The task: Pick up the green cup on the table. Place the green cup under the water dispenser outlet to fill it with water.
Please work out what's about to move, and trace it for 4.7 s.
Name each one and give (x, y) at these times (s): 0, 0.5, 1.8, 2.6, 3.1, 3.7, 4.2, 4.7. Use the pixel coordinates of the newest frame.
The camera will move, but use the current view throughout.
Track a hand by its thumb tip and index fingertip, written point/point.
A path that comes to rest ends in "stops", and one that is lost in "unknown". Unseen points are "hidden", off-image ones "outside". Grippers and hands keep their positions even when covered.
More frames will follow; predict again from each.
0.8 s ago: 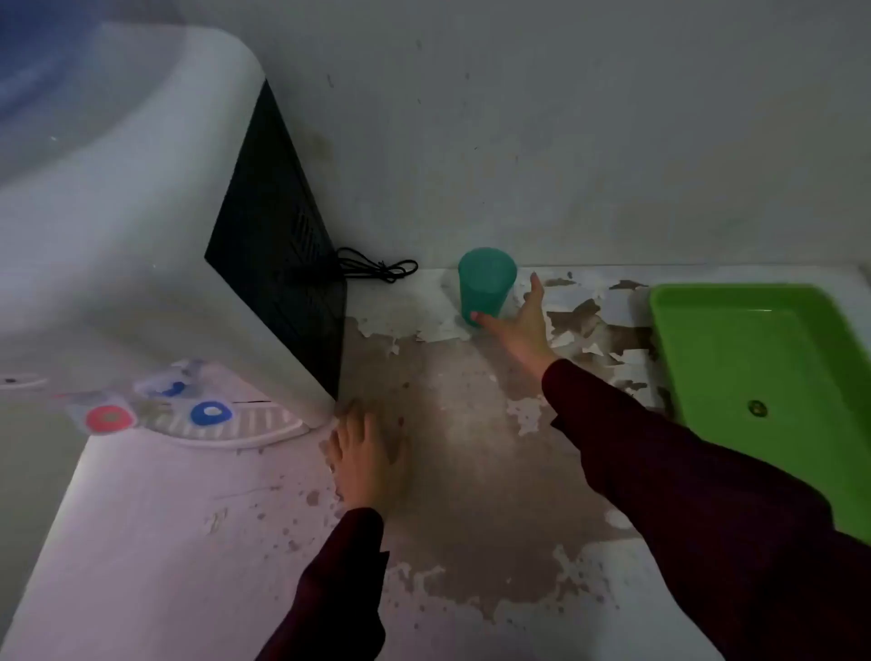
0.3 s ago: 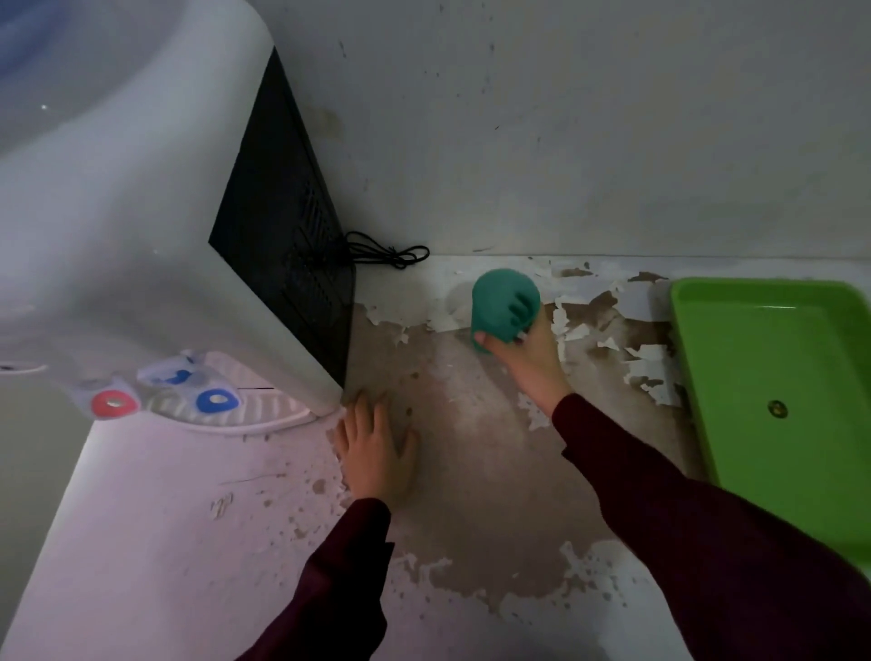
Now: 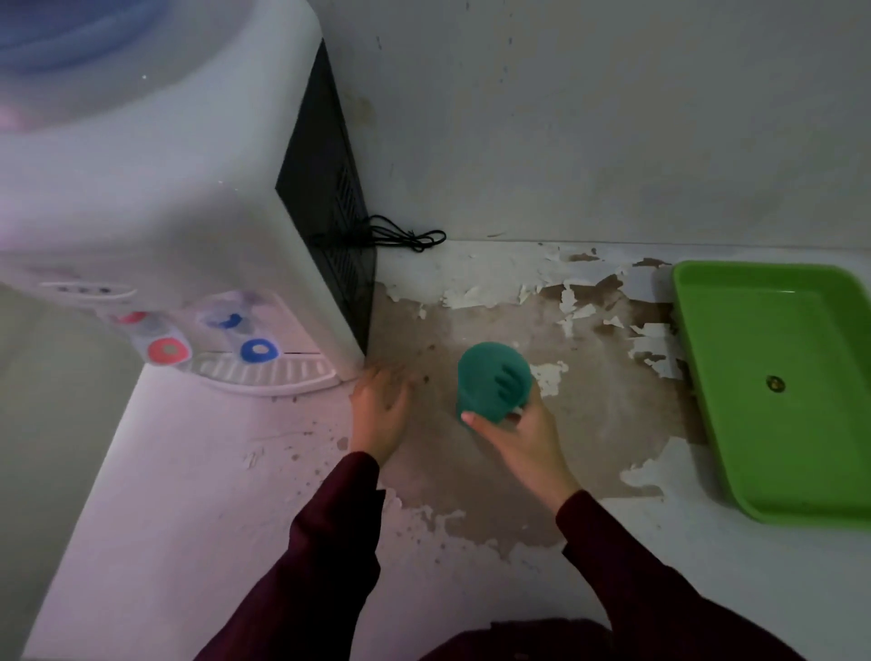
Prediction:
green plastic cup: (491, 383) (298, 430) (246, 363) (247, 370) stops
blue dispenser tap lever: (257, 349) (257, 349) (257, 349) (231, 356) (223, 355) (223, 355) stops
left hand: (413, 380)/(405, 370) (328, 457)/(294, 409) (233, 377)/(215, 346) (209, 360)/(215, 386) (196, 353)/(216, 371) (195, 352)/(217, 373) (199, 348)/(226, 369) (201, 345)/(222, 367)
right hand: (462, 416)/(491, 369) (298, 469)/(300, 416) (302, 317)/(338, 284) stops

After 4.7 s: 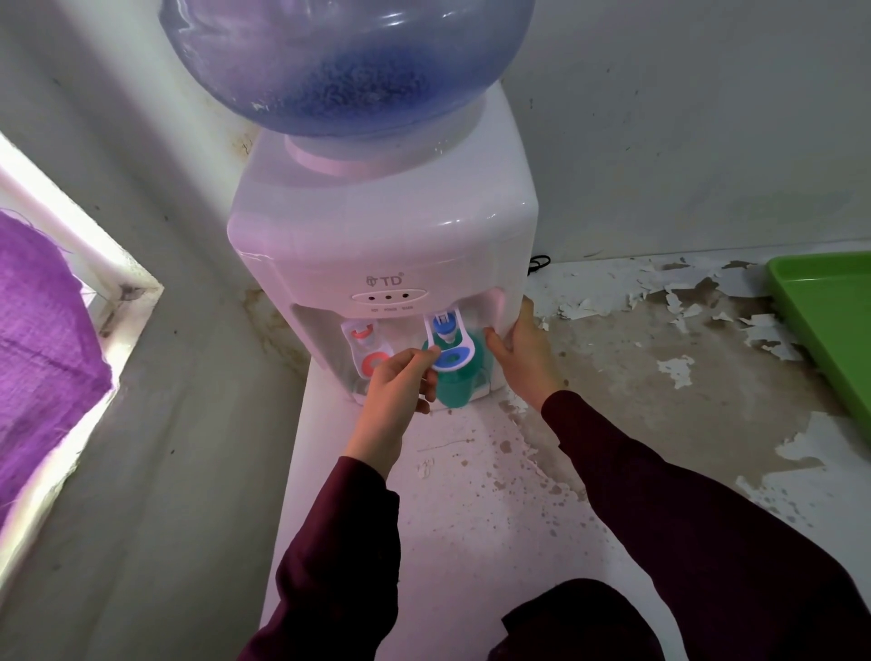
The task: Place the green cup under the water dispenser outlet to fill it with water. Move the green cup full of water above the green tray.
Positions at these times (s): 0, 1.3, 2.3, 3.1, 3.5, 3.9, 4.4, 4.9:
green plastic cup: (455, 371) (455, 371) (455, 371) (450, 375) (494, 411) (679, 387) outside outside
left hand: (433, 346)/(445, 366) (436, 349)/(440, 366) (436, 347)/(435, 353) (479, 387)/(438, 345) (520, 434)/(479, 382) (706, 422)/(646, 355) outside outside
right hand: (484, 326)/(507, 296) (484, 327)/(508, 295) (485, 328)/(506, 295) (485, 328)/(504, 291) (492, 445)/(503, 370) (654, 420)/(675, 371) outside outside

